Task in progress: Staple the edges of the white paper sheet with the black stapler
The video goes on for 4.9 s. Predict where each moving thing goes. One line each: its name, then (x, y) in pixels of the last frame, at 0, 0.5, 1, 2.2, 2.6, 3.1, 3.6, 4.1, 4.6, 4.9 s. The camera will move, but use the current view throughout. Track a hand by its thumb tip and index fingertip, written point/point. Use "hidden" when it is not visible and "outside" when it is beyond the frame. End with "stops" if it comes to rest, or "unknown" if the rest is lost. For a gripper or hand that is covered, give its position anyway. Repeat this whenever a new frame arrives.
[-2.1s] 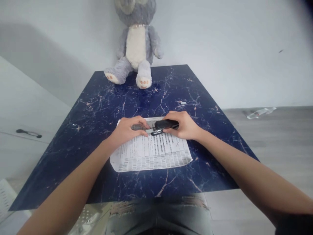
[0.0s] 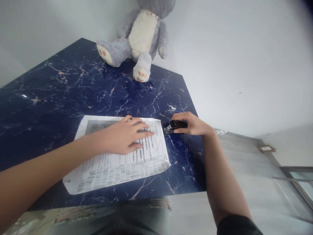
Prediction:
black stapler: (176, 126) (170, 127) (167, 128) (161, 128) (161, 132) hidden hidden hidden hidden (170, 126)
white printed paper sheet: (120, 153) (120, 153) (120, 153) (120, 153) (120, 153) (120, 153) (120, 153) (120, 153) (120, 153) (129, 162)
left hand: (143, 146)/(156, 137) (146, 151)/(161, 142) (149, 153)/(162, 141) (149, 152)/(161, 140) (146, 153)/(160, 143) stops
right hand: (174, 133)/(175, 128) (166, 134)/(164, 130) (164, 133)/(163, 130) (159, 122)/(164, 130) (159, 128)/(164, 133) (157, 129)/(163, 134) (156, 130)/(162, 134) (157, 129)/(163, 134) (155, 129)/(160, 133) (169, 117)/(173, 125)

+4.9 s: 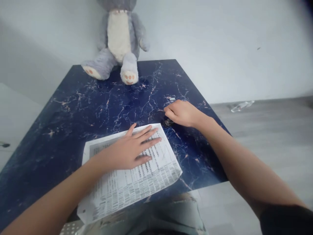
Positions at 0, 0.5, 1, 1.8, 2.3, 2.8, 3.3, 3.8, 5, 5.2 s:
black stapler: (167, 121) (170, 122) (170, 122) (171, 120) (180, 117) (180, 117) (180, 117) (180, 117) (159, 116) (171, 110)
silver staple strip: (172, 99) (172, 99) (172, 99) (172, 99) (172, 99) (172, 99) (178, 96) (141, 126) (135, 122) (140, 130)
left hand: (150, 157)/(162, 141) (150, 157)/(162, 143) (150, 157)/(166, 155) (142, 142)/(152, 135) (142, 141)/(153, 135) (141, 144)/(152, 135) (144, 137)/(152, 135) (142, 129)/(143, 130) (139, 126)/(139, 122) (142, 133)/(142, 130)
right hand: (165, 111)/(172, 119) (165, 110)/(170, 117) (165, 110)/(170, 118) (163, 105)/(171, 115) (174, 103)/(171, 102) (176, 104)/(173, 101) (178, 97)/(179, 94) (141, 134)/(134, 130) (157, 121)/(159, 118) (166, 113)/(169, 110)

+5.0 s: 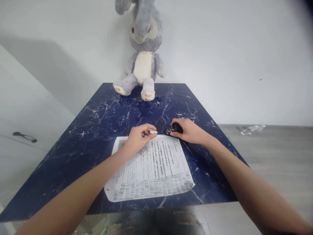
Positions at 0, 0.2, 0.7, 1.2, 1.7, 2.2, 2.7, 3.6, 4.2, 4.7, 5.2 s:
black stapler: (174, 129) (183, 126) (187, 119) (186, 122) (165, 132) (167, 134) (156, 126) (171, 121) (169, 126) (169, 126) (168, 131)
silver staple strip: (153, 132) (156, 139) (159, 145) (161, 150) (163, 151) (163, 151) (163, 151) (163, 151) (163, 154) (146, 124) (148, 130)
silver staple strip: hidden hidden hidden hidden hidden hidden (148, 125) (127, 124) (114, 124) stops
left hand: (157, 136)/(156, 133) (159, 142)/(158, 140) (164, 153)/(166, 152) (162, 153)/(164, 154) (149, 128)/(154, 128) (149, 125)/(155, 125) (142, 120)/(148, 122) (117, 121)/(122, 118) (163, 157)/(168, 155) (145, 123)/(146, 126) (148, 126)/(152, 124)
right hand: (172, 133)/(174, 131) (179, 128)/(181, 125) (178, 121)/(182, 114) (187, 126)/(188, 119) (164, 136)/(157, 125) (177, 137)/(165, 128) (169, 133)/(157, 129) (173, 126)/(171, 117) (171, 131)/(168, 124) (170, 131)/(168, 124) (169, 136)/(166, 128)

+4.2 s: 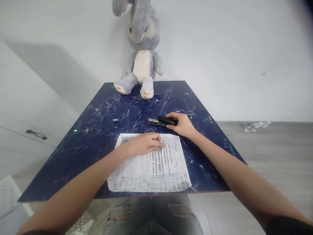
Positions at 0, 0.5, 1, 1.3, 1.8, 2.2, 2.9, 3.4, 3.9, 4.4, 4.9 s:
black stapler: (167, 121) (166, 121) (165, 126) (163, 129) (164, 130) (164, 130) (170, 125) (167, 128) stops
silver staple strip: (160, 148) (144, 120) (147, 125) (148, 128) (149, 132) (149, 132) (151, 128) (152, 132) (154, 132) (151, 128) (152, 129)
left hand: (160, 150)/(165, 149) (143, 119)/(144, 122) (146, 122)/(150, 119) (152, 132)/(154, 124) (152, 135)/(156, 130) (152, 135)/(156, 130) (149, 130)/(154, 126) (152, 136)/(155, 133) (152, 135)/(155, 135) (150, 130)/(151, 129) (151, 129)/(153, 130)
right hand: (168, 126)/(166, 119) (167, 127)/(165, 119) (166, 131)/(163, 124) (166, 134)/(162, 128) (166, 134)/(161, 129) (166, 134)/(161, 128) (170, 129)/(167, 123) (168, 132)/(164, 126) (168, 132)/(164, 126) (169, 129)/(165, 122) (167, 130)/(164, 123)

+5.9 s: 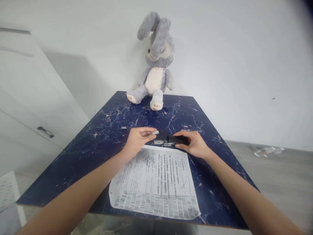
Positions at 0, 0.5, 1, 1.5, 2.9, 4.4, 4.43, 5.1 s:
black stapler: (176, 141) (175, 143) (175, 143) (175, 142) (179, 141) (184, 140) (184, 140) (184, 144)
silver staple strip: (156, 133) (161, 144) (161, 143) (161, 144) hidden hidden hidden hidden
left hand: (157, 137)/(157, 132) (162, 145)/(163, 142) (161, 144)/(163, 141) (161, 145)/(163, 145) (162, 144)/(163, 140) (158, 144)/(166, 142) (157, 144)/(167, 142) (157, 147)/(169, 142)
right hand: (176, 145)/(173, 138) (176, 147)/(172, 139) (176, 146)/(173, 139) (177, 146)/(172, 139) (177, 145)/(175, 136) (185, 143)/(181, 139) (185, 143)/(181, 140) (182, 147)/(172, 139)

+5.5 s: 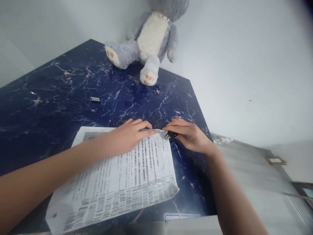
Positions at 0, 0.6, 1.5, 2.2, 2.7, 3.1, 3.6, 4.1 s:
left hand: (139, 134)/(158, 133) (147, 140)/(157, 134) (147, 143)/(161, 139) (142, 143)/(161, 145) (143, 143)/(160, 145) stops
right hand: (176, 133)/(162, 132) (174, 141)/(163, 131) (172, 123)/(163, 126) (170, 125)/(165, 131) (168, 127)/(164, 132) (168, 127)/(164, 133) (163, 130)/(163, 132) (179, 119)/(177, 127)

